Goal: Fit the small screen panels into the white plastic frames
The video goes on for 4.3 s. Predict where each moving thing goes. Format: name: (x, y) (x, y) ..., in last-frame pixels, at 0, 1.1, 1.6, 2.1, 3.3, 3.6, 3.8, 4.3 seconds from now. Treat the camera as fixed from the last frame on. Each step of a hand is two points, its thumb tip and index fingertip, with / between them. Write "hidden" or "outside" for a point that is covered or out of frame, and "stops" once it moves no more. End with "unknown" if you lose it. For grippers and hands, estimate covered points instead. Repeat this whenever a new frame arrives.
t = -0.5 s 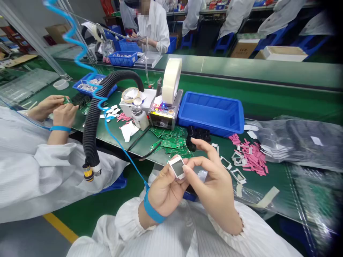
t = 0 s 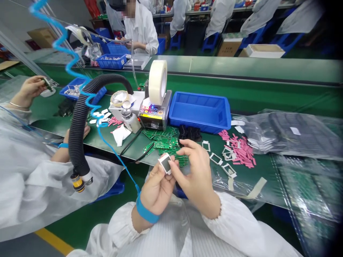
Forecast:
white plastic frame with fitted screen: (166, 163) (143, 169) hidden hidden hidden hidden hidden hidden
green circuit board: hidden (155, 138) (162, 165) hidden (239, 119) (252, 80) (241, 93) (266, 93)
left hand: (166, 164)/(166, 156) (139, 165)/(144, 163) (164, 169)/(177, 177) (169, 176)/(180, 187) (201, 159)/(198, 146) (174, 158)/(176, 155) (165, 163)/(166, 159) (170, 164)/(172, 160)
right hand: (173, 161)/(173, 156) (166, 141)/(165, 145) (193, 176)/(181, 184) (193, 181)/(183, 185) (208, 157)/(206, 154) (241, 91)/(243, 90) (233, 97)/(235, 94) (210, 148)/(213, 146)

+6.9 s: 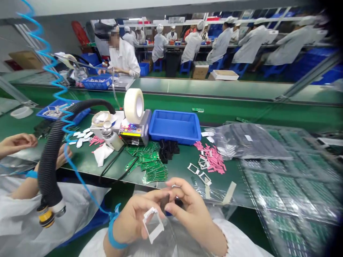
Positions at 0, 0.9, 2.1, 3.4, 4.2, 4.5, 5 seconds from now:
white plastic frame: (153, 224) (167, 214) (157, 191) (169, 207) (151, 183) (148, 180) (151, 184)
small dark screen panel: (165, 203) (176, 198) (170, 193) (171, 194) (161, 180) (162, 180) (168, 185)
left hand: (154, 227)/(165, 219) (166, 246)/(175, 213) (152, 191)/(165, 188) (168, 234)/(178, 210) (146, 185)/(160, 186) (144, 180)/(159, 182) (150, 183)/(164, 183)
right hand: (164, 203)/(165, 185) (183, 188)/(182, 195) (166, 196)/(162, 184) (176, 184)/(176, 190) (181, 188)/(180, 196) (177, 181)/(177, 183) (173, 186)/(169, 177)

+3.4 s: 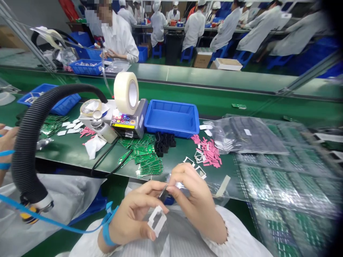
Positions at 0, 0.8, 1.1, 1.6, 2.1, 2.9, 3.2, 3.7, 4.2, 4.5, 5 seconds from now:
white plastic frame: (157, 221) (142, 188) (141, 184) (146, 189) (150, 197) (156, 181) (156, 184) (159, 187) (154, 196) (156, 191) (148, 191)
small dark screen panel: (163, 193) (153, 178) (155, 178) (160, 183) (151, 198) (156, 181) (156, 184) (158, 186) (154, 196) (156, 191) (148, 191)
small white backing sheet: hidden hidden hidden hidden hidden hidden (211, 130) (192, 156) (163, 178) (159, 172) (161, 179)
left hand: (157, 241)/(170, 212) (136, 184)/(152, 184) (134, 178)/(151, 179) (140, 181)/(157, 181) (144, 198)/(160, 197) (150, 179)/(159, 173) (150, 182)/(158, 175) (153, 185)/(167, 177) (147, 195)/(163, 189) (151, 191)/(163, 183) (142, 186)/(157, 184)
right hand: (169, 182)/(169, 189) (174, 186)/(174, 194) (172, 175)/(172, 178) (166, 183)/(162, 174) (155, 202)/(156, 189) (205, 134)/(205, 133) (208, 133)/(212, 130) (194, 152)/(189, 155) (166, 171)/(161, 169) (164, 177)/(157, 171) (175, 178)/(174, 175)

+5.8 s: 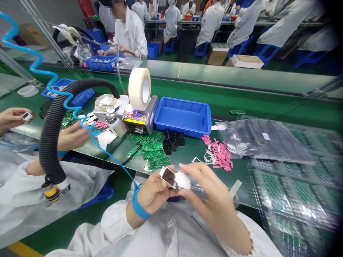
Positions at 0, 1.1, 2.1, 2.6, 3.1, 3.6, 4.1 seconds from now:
white plastic frame: (169, 177) (170, 176) (168, 178) (165, 176) (155, 172) (156, 185) (99, 180)
small dark screen panel: (169, 176) hidden hidden hidden hidden hidden (99, 180)
small white backing sheet: (182, 180) (170, 175) (168, 177) (165, 175) (155, 171) hidden hidden
pink connector strip: hidden (210, 148) (194, 160) (178, 168) (161, 176) hidden hidden
left hand: (166, 182)/(172, 168) (166, 173)/(173, 171) (163, 176)/(174, 171) (163, 177)/(170, 171) unknown
right hand: (183, 184)/(177, 167) (209, 148)/(211, 150) (196, 157)/(196, 162) (171, 178)/(168, 186) (148, 189)/(160, 170) (152, 197)/(155, 181) (141, 135)/(140, 140)

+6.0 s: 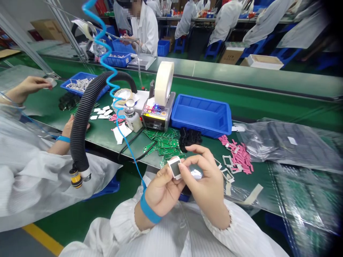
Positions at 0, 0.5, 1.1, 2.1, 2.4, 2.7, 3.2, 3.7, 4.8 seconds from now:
white plastic frame: (176, 168) (166, 179) (153, 172) hidden hidden hidden hidden hidden hidden
small dark screen panel: (176, 168) (166, 179) hidden hidden hidden hidden hidden hidden hidden
green circuit board: hidden hidden (169, 160) (176, 167) (178, 169) (200, 159) (250, 94) (273, 112) (273, 112)
white plastic frame: (217, 164) (217, 164) (217, 164) (217, 164) (217, 164) (217, 164) (217, 164) (217, 164) (183, 198)
left hand: (174, 166)/(176, 160) (165, 175)/(168, 173) (151, 169)/(155, 164) (166, 172)/(174, 169) (168, 173)/(174, 163) (185, 168)/(184, 156) (168, 161)/(170, 158) (171, 161)/(171, 158) (190, 199)/(188, 202)
right hand: (181, 162)/(183, 165) (166, 188)/(162, 172) (163, 163)/(165, 160) (185, 186)/(177, 184) (183, 189)/(175, 184) (183, 176)/(185, 170) (244, 100)/(246, 100) (237, 122)/(241, 124) (196, 154)/(196, 153)

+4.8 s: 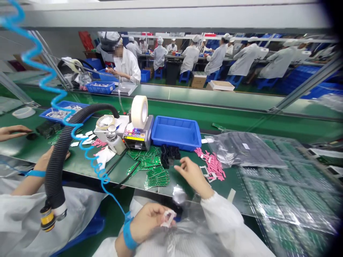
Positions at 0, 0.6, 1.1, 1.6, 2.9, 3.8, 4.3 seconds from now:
white plastic frame: (168, 218) (109, 203) (66, 221) (105, 200) (164, 224) (157, 202) (153, 213)
small dark screen panel: hidden hidden (63, 227) (102, 205) (171, 197) (172, 192) (173, 200)
left hand: (168, 215)/(168, 219) (105, 206)/(106, 198) (66, 218)/(62, 207) (100, 200)/(107, 191) (165, 225)/(175, 210) (157, 193)/(169, 195) (151, 200)/(165, 207)
right hand: (174, 168)/(175, 168) (181, 154)/(182, 152) (57, 236)/(61, 230) (104, 212)/(96, 214) (176, 188)/(176, 195) (168, 199)/(166, 186) (182, 213)/(176, 192)

